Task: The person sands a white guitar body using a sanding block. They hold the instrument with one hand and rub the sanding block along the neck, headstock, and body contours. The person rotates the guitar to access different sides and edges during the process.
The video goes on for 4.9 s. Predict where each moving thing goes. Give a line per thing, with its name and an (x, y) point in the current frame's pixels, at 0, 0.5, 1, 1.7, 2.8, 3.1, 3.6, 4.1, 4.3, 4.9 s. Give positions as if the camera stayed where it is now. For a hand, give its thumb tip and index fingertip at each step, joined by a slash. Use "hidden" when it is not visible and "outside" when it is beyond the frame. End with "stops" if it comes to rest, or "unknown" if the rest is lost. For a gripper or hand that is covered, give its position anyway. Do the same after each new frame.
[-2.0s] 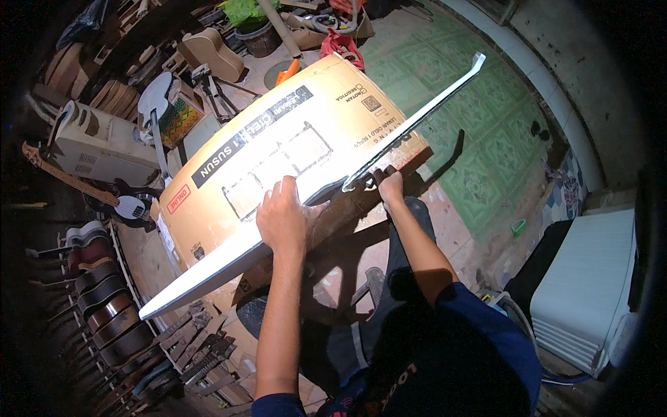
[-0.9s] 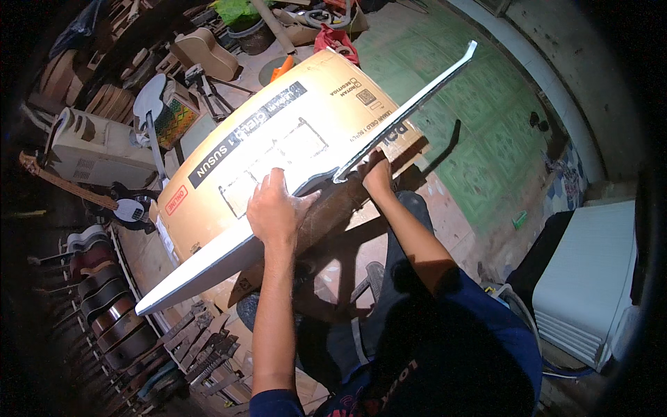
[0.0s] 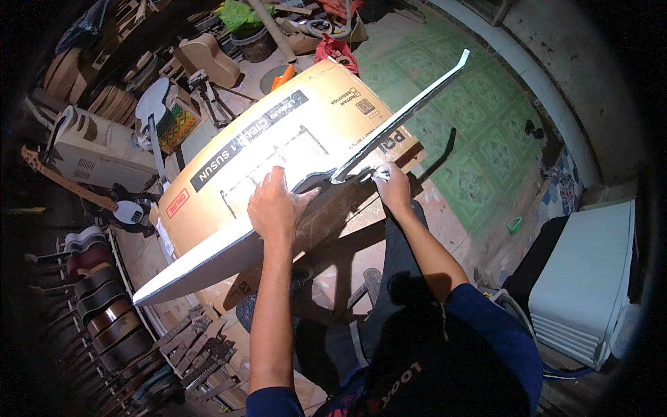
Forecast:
small dark sanding block: (379, 173) (366, 172) (370, 170) (369, 165) (369, 168) (371, 167) (370, 174) (364, 178) (357, 182) (380, 181)
right hand: (377, 177)/(381, 172) (363, 175)/(366, 170) (360, 168)/(364, 166) (363, 167)/(365, 163) (362, 167)/(373, 170) (369, 176)/(371, 172) (366, 182)/(370, 178) (353, 189)/(354, 186) (349, 190)/(351, 187) (377, 179)/(377, 180)

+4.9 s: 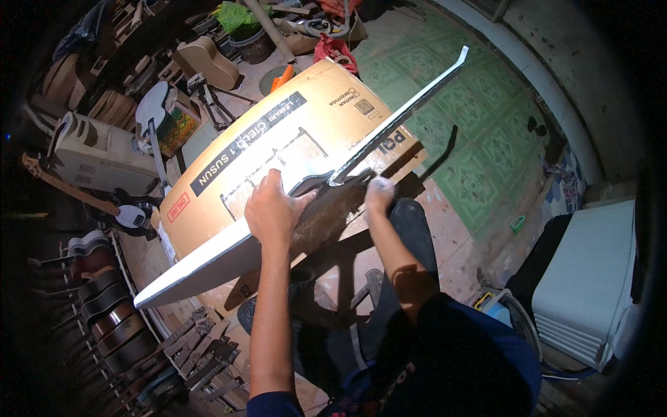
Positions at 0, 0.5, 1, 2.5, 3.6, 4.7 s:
small dark sanding block: (376, 182) (368, 175) (367, 176) (369, 173) (375, 166) (370, 170)
right hand: (373, 180)/(374, 181) (360, 169)/(367, 175) (363, 173)/(369, 176) (362, 166)/(370, 170) (360, 162)/(364, 157) (361, 164)/(367, 167)

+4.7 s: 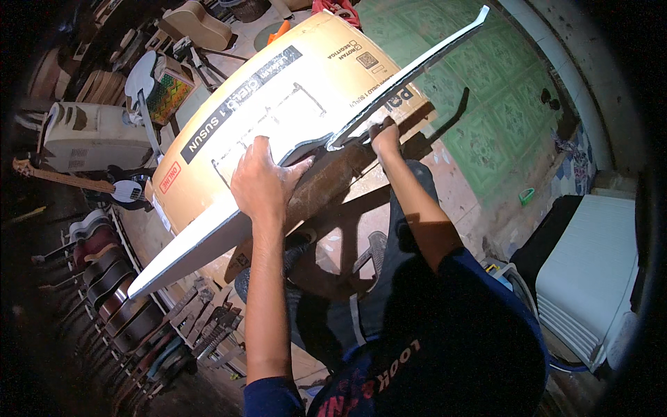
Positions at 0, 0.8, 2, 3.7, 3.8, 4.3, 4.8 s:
white guitar: (280, 168) (283, 169) (279, 165) (293, 184) (292, 185) (291, 179) (287, 179)
small dark sanding block: (376, 128) (372, 131) (360, 139) (375, 140) (374, 137) (374, 131) (371, 132)
left hand: (302, 163)/(267, 149) (294, 161)/(260, 147) (298, 160)/(262, 145) (313, 177)/(287, 167) (311, 176)/(285, 166) (309, 170)/(280, 159) (305, 172)/(275, 159)
right hand: (367, 122)/(372, 125) (361, 130)/(366, 130) (365, 158)/(368, 152) (371, 141)/(376, 139) (367, 134)/(371, 136) (370, 126)/(371, 126) (355, 129)/(357, 127)

